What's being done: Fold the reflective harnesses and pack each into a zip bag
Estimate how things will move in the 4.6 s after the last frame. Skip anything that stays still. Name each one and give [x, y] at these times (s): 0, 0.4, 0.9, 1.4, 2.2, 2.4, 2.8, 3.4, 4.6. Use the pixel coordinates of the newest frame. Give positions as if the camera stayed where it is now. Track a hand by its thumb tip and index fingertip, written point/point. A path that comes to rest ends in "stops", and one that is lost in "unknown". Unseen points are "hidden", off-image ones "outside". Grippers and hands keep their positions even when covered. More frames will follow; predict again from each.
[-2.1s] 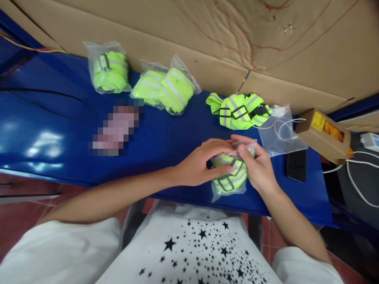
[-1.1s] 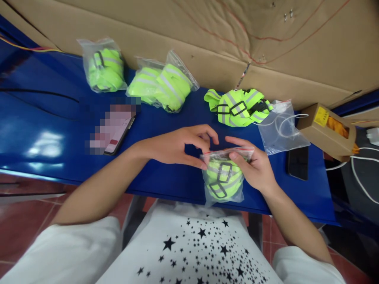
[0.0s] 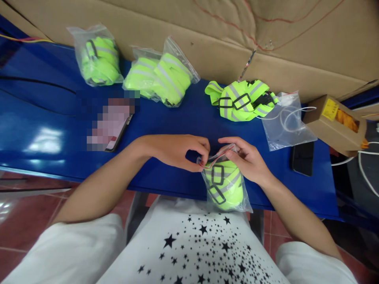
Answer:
zip bag containing a folded reflective harness: [225, 181] [222, 175] [217, 176] [219, 171] [220, 182] [220, 179] [221, 182] [212, 159] [213, 161]
left hand: [203, 169]/[202, 169] [208, 151]/[205, 148] [207, 156]/[206, 154] [215, 147]/[218, 136] [227, 165]/[231, 140] [228, 164]/[232, 147] [228, 168]/[232, 164] [218, 127]/[219, 132] [224, 133]/[215, 136]
right hand: [224, 152]/[219, 143] [228, 147]/[225, 139] [233, 159]/[224, 149] [241, 148]/[238, 136] [235, 158]/[230, 155] [238, 152]/[235, 155] [231, 150]/[231, 157] [238, 145]/[236, 145] [238, 142]/[240, 145]

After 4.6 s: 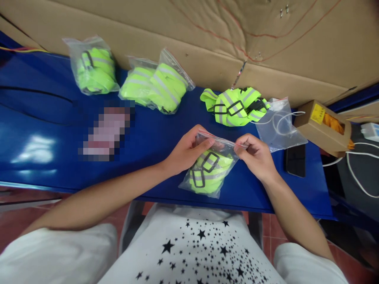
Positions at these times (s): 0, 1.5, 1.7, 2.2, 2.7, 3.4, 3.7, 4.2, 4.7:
zip bag containing a folded reflective harness: [210, 166] [213, 179] [213, 179] [214, 180] [214, 181] [216, 177] [198, 128] [192, 118] [188, 119]
left hand: [220, 140]/[211, 142] [221, 149]/[221, 152] [221, 149]/[221, 152] [220, 149]/[223, 152] [219, 152]/[223, 156] [221, 151]/[225, 156] [186, 103]/[184, 89] [209, 150]/[216, 148] [210, 146]/[216, 144]
right hand: [233, 147]/[236, 149] [226, 156]/[226, 156] [225, 156]/[228, 158] [225, 156]/[225, 156] [225, 158]/[225, 159] [236, 151]/[233, 152] [255, 134]/[249, 131] [237, 126]/[244, 112] [237, 122]/[243, 116]

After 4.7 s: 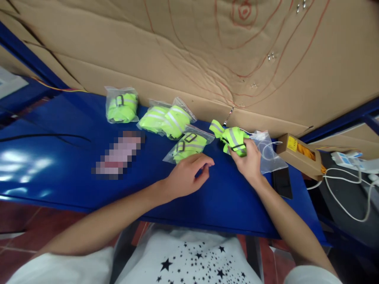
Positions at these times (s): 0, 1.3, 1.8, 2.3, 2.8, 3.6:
neon yellow reflective harness with black buckle: [232, 139] [220, 196] [222, 194] [217, 190] [212, 200] [204, 207]
left hand: [208, 166]/[213, 165] [215, 185]/[221, 176] [223, 196]/[233, 187] [211, 169]/[201, 174] [216, 184]/[222, 170] [208, 174]/[206, 166]
right hand: [229, 148]/[234, 143] [234, 167]/[229, 162] [240, 159]/[238, 157] [236, 162]/[232, 158] [222, 176]/[224, 163] [216, 178]/[214, 159]

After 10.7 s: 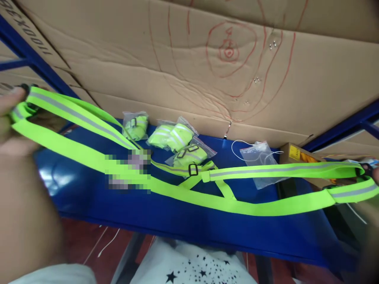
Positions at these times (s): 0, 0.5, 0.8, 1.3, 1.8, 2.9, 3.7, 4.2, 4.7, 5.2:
neon yellow reflective harness with black buckle: hidden [218, 173] [217, 177] [217, 178] [212, 177] [216, 184] [212, 186] [215, 188] [252, 147] [246, 153]

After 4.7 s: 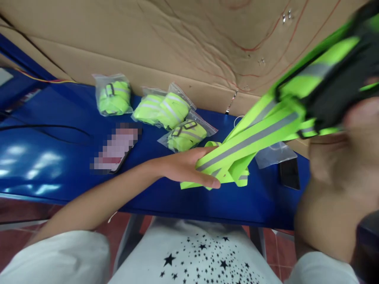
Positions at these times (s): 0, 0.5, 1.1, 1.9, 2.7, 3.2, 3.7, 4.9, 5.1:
neon yellow reflective harness with black buckle: [272, 122] [257, 131] [239, 144] [218, 187] [216, 179] [224, 170] [220, 172] [225, 163] [228, 162]
left hand: [223, 190]/[232, 168] [199, 172]/[207, 154] [250, 146]/[260, 115] [230, 176]/[237, 178] [241, 165]/[244, 162] [234, 151]/[250, 147] [234, 150]/[239, 152] [226, 163]/[231, 161] [230, 182]/[239, 178]

